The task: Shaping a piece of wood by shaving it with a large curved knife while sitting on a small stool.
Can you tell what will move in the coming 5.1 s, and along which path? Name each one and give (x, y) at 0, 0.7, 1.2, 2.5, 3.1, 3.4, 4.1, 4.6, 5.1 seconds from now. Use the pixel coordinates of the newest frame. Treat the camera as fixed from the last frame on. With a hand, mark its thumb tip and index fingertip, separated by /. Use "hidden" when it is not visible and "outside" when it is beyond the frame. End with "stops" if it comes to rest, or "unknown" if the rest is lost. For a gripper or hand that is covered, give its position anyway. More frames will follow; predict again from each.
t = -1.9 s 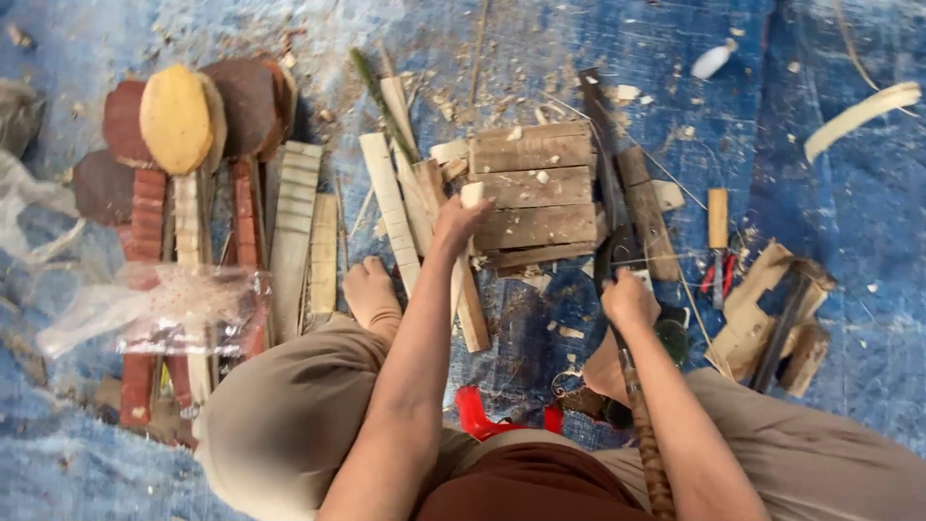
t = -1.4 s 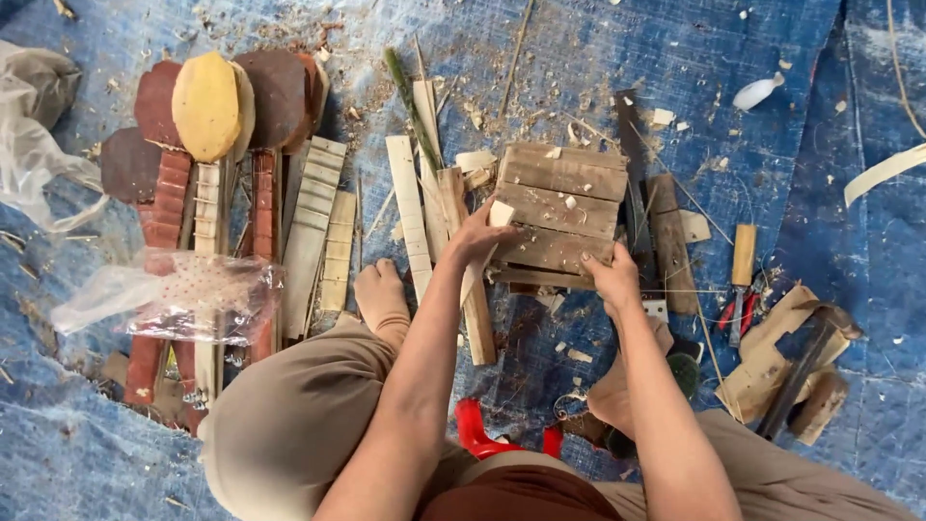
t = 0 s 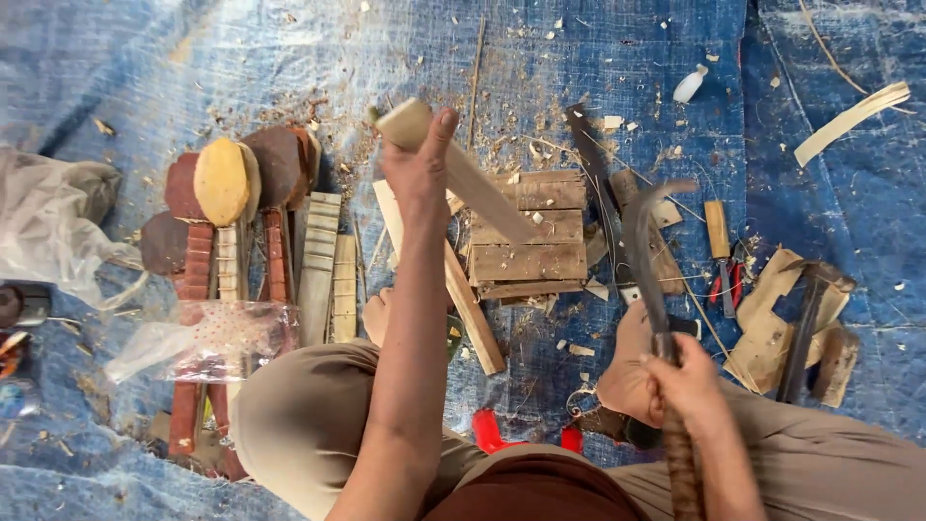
large curved knife with long wooden handle: (664, 344) (557, 308) (546, 305) (551, 303) (554, 301) (554, 302) (557, 302) (552, 309) (551, 309)
pale flat piece of wood: (460, 174) (492, 174) (487, 179) (493, 159) (497, 158) (499, 158) (499, 148) (501, 152) (499, 157)
left hand: (448, 115)/(428, 116) (436, 141)/(443, 115) (422, 165)/(391, 131) (439, 102)/(446, 103) (443, 102)/(450, 114) (448, 101)/(455, 111) (452, 93)/(465, 95) (445, 101)/(462, 99) (447, 108)/(460, 105)
right hand: (643, 363)/(649, 346) (539, 347)/(544, 330) (533, 344)/(538, 330) (534, 339)/(540, 328) (536, 341)/(542, 330) (534, 341)/(540, 331) (538, 336)/(542, 327) (531, 346)/(535, 336) (529, 341)/(533, 335)

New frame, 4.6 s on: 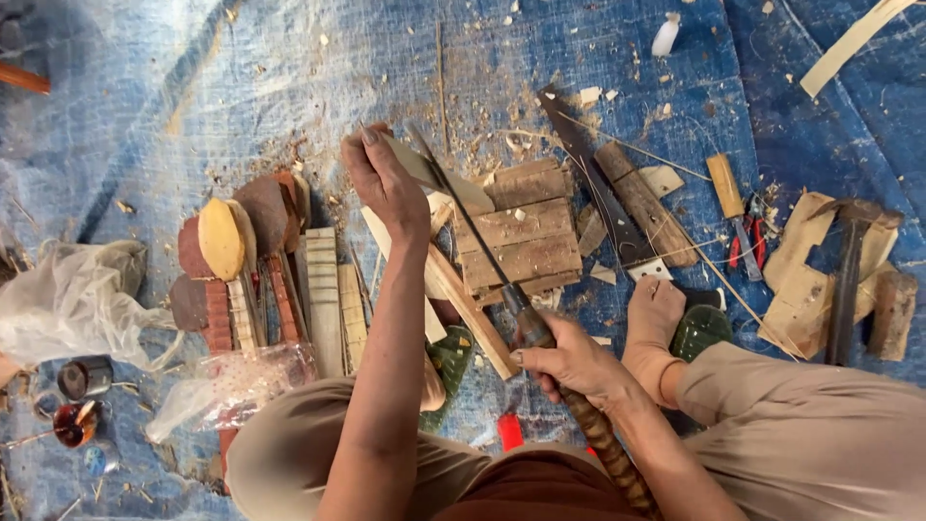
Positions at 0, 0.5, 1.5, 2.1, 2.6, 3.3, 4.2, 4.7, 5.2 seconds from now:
large curved knife with long wooden handle: (527, 318) (529, 317) (520, 310) (529, 298) (531, 296) (525, 305) (534, 294) (526, 304) (533, 296)
right hand: (512, 359)/(518, 347) (513, 353)/(519, 344) (502, 350)/(511, 340) (514, 332)/(521, 323) (514, 330)/(524, 321) (511, 342)/(521, 330) (522, 326)/(528, 319) (508, 338)/(520, 324) (518, 327)/(528, 320)

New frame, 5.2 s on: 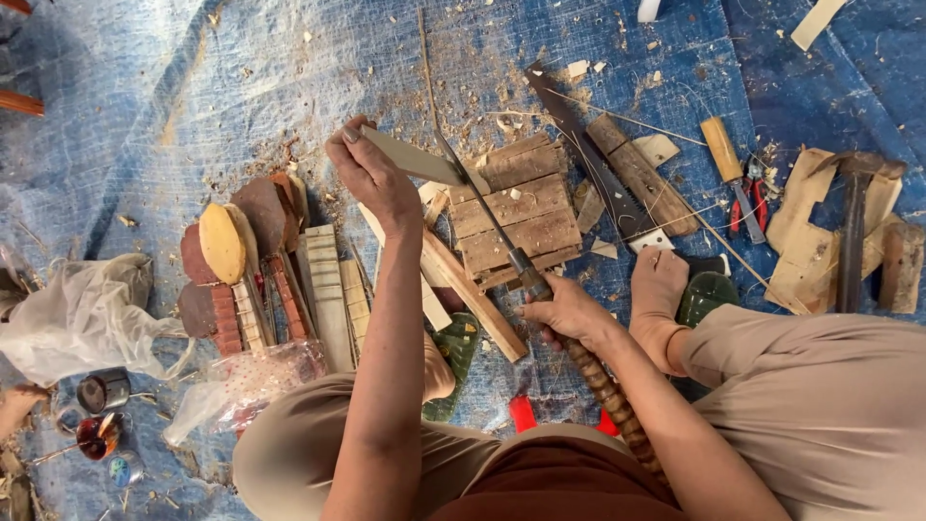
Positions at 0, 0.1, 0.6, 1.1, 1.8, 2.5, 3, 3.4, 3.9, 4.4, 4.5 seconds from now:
large curved knife with long wooden handle: (531, 279) (531, 278) (532, 280) (525, 284) (523, 279) (522, 264) stops
pale flat piece of wood: (422, 161) (422, 161) (421, 165) (418, 163) (417, 162) (413, 153) (413, 149) (410, 154) (403, 149) stops
left hand: (348, 140)/(362, 126) (348, 141)/(361, 125) (350, 142)/(363, 126) (350, 138)/(367, 121) (347, 141)/(363, 127) (355, 120)/(363, 107) (349, 113)/(363, 102) (337, 125)/(351, 106) stops
right hand: (518, 312)/(528, 304) (517, 311)/(529, 303) (517, 313)/(530, 304) (508, 316)/(523, 306) (512, 314)/(516, 295) (508, 296)/(517, 281) (504, 294)/(512, 277) (503, 297)/(516, 288) stops

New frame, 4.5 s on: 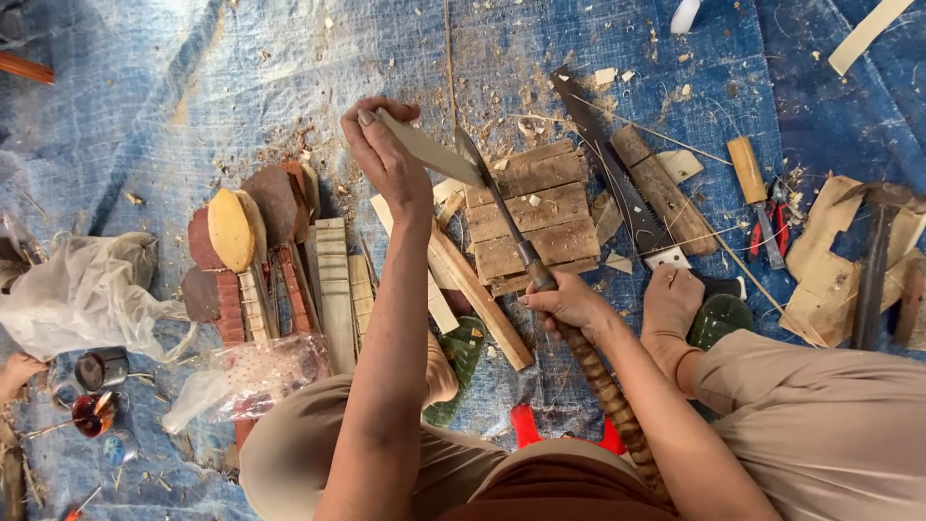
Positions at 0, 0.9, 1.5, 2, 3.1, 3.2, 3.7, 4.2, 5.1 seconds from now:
right hand: (523, 301)/(533, 297) (512, 306)/(524, 299) (516, 306)/(522, 297) (514, 304)/(524, 299) (505, 315)/(520, 309) (508, 316)/(522, 308) (522, 304)/(538, 300) stops

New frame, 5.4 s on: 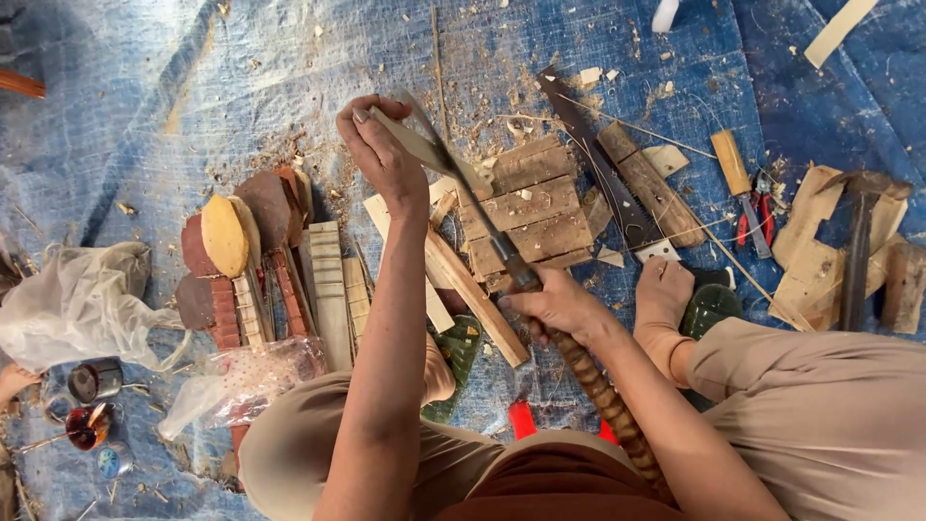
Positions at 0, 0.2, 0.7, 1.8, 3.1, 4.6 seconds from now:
pale flat piece of wood: (428, 152) (427, 151) (426, 154) (432, 152) (431, 149) (454, 172)
left hand: (362, 114)/(379, 105) (359, 117)/(378, 105) (357, 118)/(371, 101) (361, 118)/(375, 101) (376, 112)/(389, 98) (424, 126)/(431, 129)
right hand: (500, 303)/(507, 295) (519, 292)/(527, 288) (503, 304)/(515, 296) (518, 293)/(525, 288) (522, 299)/(535, 298) (514, 297)/(521, 289)

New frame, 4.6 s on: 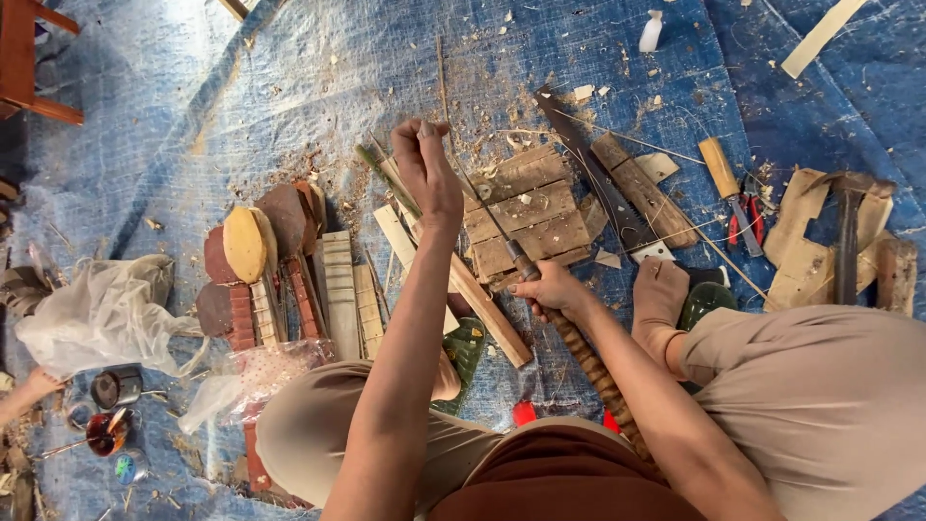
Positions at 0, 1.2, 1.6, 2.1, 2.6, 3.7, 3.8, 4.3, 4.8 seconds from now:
pale flat piece of wood: (453, 166) (413, 153) (414, 152) (414, 152) (415, 145) (414, 149) (413, 151) (417, 150) (422, 145)
left hand: (426, 125)/(432, 129) (358, 111)/(370, 109) (360, 107)/(370, 104) (358, 109)/(372, 99) (359, 102)/(377, 94) (342, 102)/(357, 90) (347, 104)/(362, 95) (351, 101)/(368, 94) (372, 98)/(386, 90)

